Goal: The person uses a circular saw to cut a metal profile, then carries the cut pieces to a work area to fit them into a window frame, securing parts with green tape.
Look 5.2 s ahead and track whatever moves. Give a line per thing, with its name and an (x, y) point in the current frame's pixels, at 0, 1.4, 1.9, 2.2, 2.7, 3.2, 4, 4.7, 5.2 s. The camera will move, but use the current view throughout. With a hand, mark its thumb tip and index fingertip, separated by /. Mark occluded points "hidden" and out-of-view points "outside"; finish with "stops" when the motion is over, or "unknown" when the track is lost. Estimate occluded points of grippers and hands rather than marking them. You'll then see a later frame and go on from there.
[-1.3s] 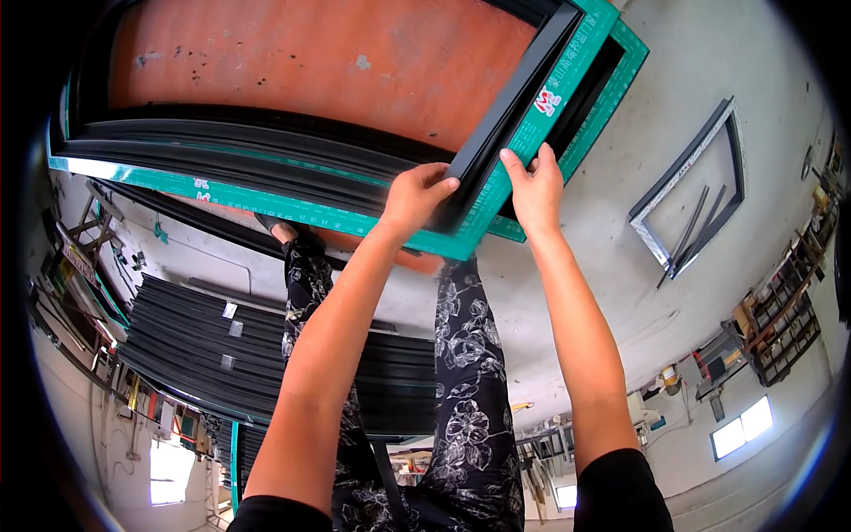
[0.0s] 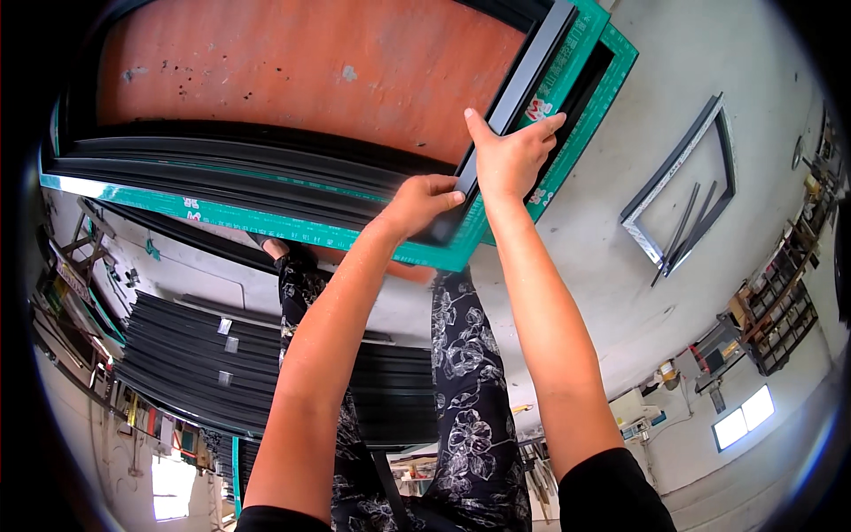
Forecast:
short black glazing strip: (511, 104) (490, 114) (488, 109) (485, 111) (470, 114) (493, 106) (500, 119) (502, 119) (499, 144)
left hand: (459, 195)/(460, 187) (452, 203)/(450, 184) (453, 201)/(449, 182) (455, 201)/(451, 187) (440, 198)/(430, 176) (457, 209)/(440, 187) (464, 202)/(456, 178) (465, 203)/(451, 183) (378, 280)/(372, 275)
right hand: (469, 116)/(563, 120) (496, 56)/(544, 23) (499, 55)/(555, 30) (496, 50)/(538, 22) (492, 49)/(541, 27) (506, 61)/(553, 33) (513, 55)/(595, 48) (512, 60)/(589, 56) (501, 127)/(565, 113)

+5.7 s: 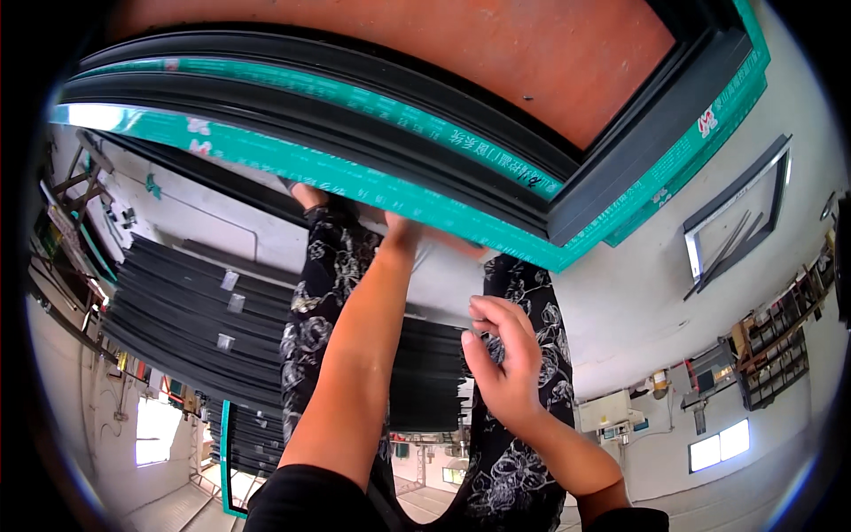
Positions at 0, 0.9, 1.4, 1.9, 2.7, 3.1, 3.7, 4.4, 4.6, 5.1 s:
short black glazing strip: hidden (687, 180) (670, 125) (675, 132) (674, 131) (667, 126) (663, 136) (672, 137) (680, 134) (677, 131)
left hand: (410, 179)/(413, 172) (676, 215)/(662, 188) (676, 142)/(662, 121) (685, 144)/(669, 126) (684, 144)/(668, 122) (666, 162)/(644, 136) (657, 176)/(642, 162) (651, 172)/(635, 159) (654, 176)/(638, 167) (639, 196)/(622, 176)
right hand: (469, 335)/(478, 301) (607, 311)/(615, 299) (575, 310)/(584, 299) (564, 317)/(576, 299) (570, 315)/(580, 295) (619, 246)/(644, 241) (605, 209)/(630, 213) (663, 182)/(668, 187) (688, 128)/(699, 154) (686, 127)/(703, 150)

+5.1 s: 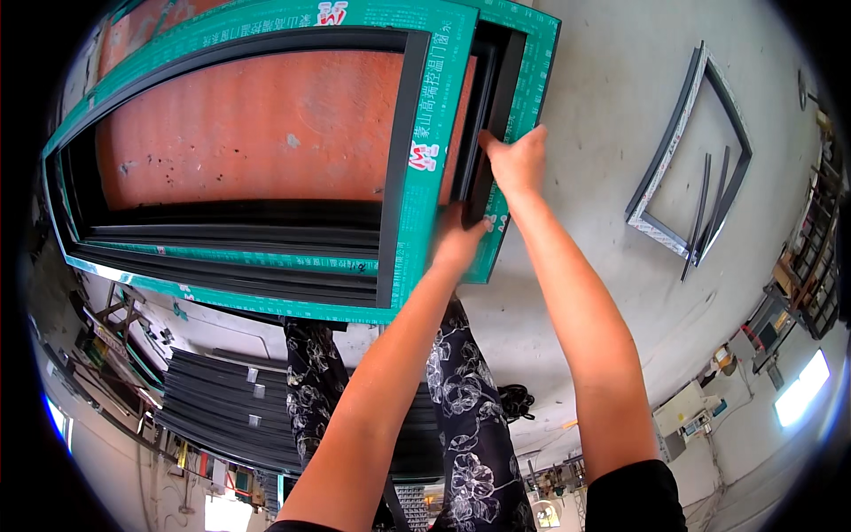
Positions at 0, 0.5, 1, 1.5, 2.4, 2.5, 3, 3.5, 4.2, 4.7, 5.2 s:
short black glazing strip: (489, 140) (467, 139) (461, 151) (478, 134) (456, 140) (456, 142) (464, 150) (462, 152) (474, 149) (464, 164) (454, 168)
left hand: (486, 220)/(468, 210) (488, 224)/(470, 218) (492, 222)/(477, 212) (487, 225)/(479, 215) (491, 217)/(479, 208) (490, 214)/(480, 206) (490, 213)/(481, 204) (487, 203)/(478, 197) (494, 194)/(479, 183) (473, 225)/(469, 217) (462, 221)/(455, 215)
right hand: (482, 134)/(524, 139) (506, 68)/(566, 41) (498, 69)/(571, 44) (495, 73)/(552, 70) (503, 53)/(555, 60) (502, 54)/(555, 58) (501, 54)/(556, 57) (496, 52)/(557, 55) (498, 54)/(550, 54) (495, 66)/(549, 56) (495, 103)/(528, 102)

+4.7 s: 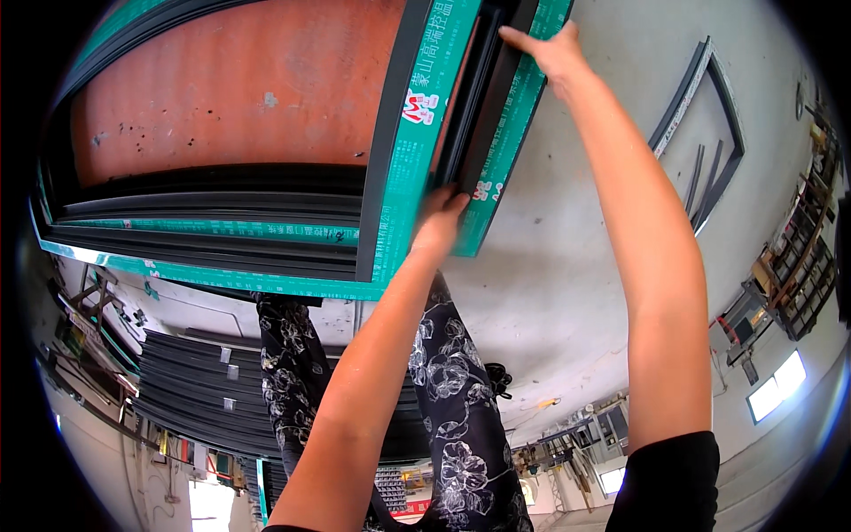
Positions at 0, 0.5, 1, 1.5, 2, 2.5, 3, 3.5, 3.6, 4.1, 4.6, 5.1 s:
short black glazing strip: (483, 106) (477, 103) (494, 159) (483, 184) (363, 222) stops
long black glazing strip: hidden hidden hidden (182, 241) (182, 241) (182, 241) (182, 241) (184, 242) (175, 253) hidden hidden (45, 288)
left hand: (463, 194)/(457, 186) (451, 189)/(443, 183) (469, 289)/(459, 271) (293, 411)/(280, 396) (250, 419)/(245, 401) (212, 436)/(214, 415) (125, 418)/(120, 404) (113, 402)/(111, 390) (114, 400)/(112, 388) (111, 385)/(110, 377) unknown
right hand: (500, 27)/(556, 24) (497, 65)/(530, 68) (495, 206)/(508, 196) (497, 211)/(522, 201) (265, 297)/(272, 285) (129, 312)/(135, 301) (118, 294)/(123, 286) (155, 257)/(154, 240) (145, 271)/(145, 258) unknown

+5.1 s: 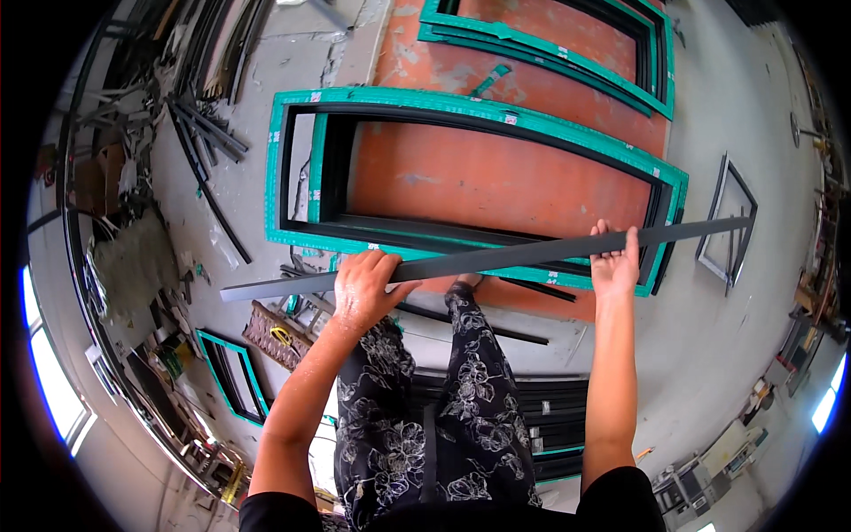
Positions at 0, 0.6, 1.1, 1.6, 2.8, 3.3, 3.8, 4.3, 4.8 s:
long black glazing strip: (489, 258) (647, 213) (447, 264) (458, 264) (465, 283) (463, 287) (459, 284) (442, 270) (442, 270)
long black glazing strip: (423, 313) (423, 313) (423, 313) (423, 313) (423, 313) (423, 313) (423, 313) (423, 313) (403, 323)
left hand: (413, 284)/(398, 263) (529, 240)/(520, 184) (405, 255)/(403, 229) (415, 255)/(411, 243) (403, 254)/(396, 245) (390, 254)/(394, 245) (390, 270)/(400, 241) (332, 300)/(325, 298) (367, 299)/(368, 309)
right hand: (636, 229)/(615, 226) (705, 78)/(680, 85) (493, 284)/(509, 271) (515, 265)/(519, 250) (488, 264)/(490, 264) (504, 273)/(505, 267) (512, 270)/(513, 262) (451, 297)/(452, 289) (465, 273)/(466, 272)

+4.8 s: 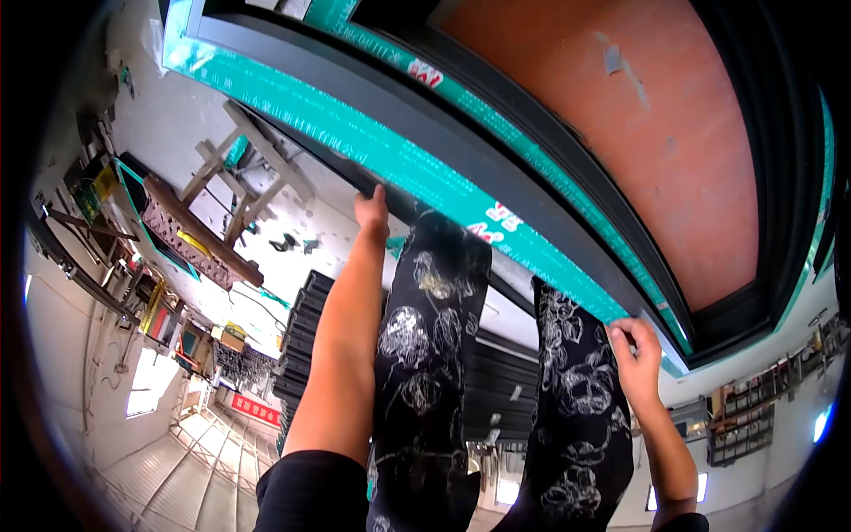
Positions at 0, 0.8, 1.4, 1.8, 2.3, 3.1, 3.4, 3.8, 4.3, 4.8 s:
long black glazing strip: (406, 209) hidden (730, 525) (736, 512) (727, 522) hidden hidden hidden (792, 332) (793, 263)
right hand: (617, 333)/(617, 328) outside/(253, 530) outside/(727, 522) unknown

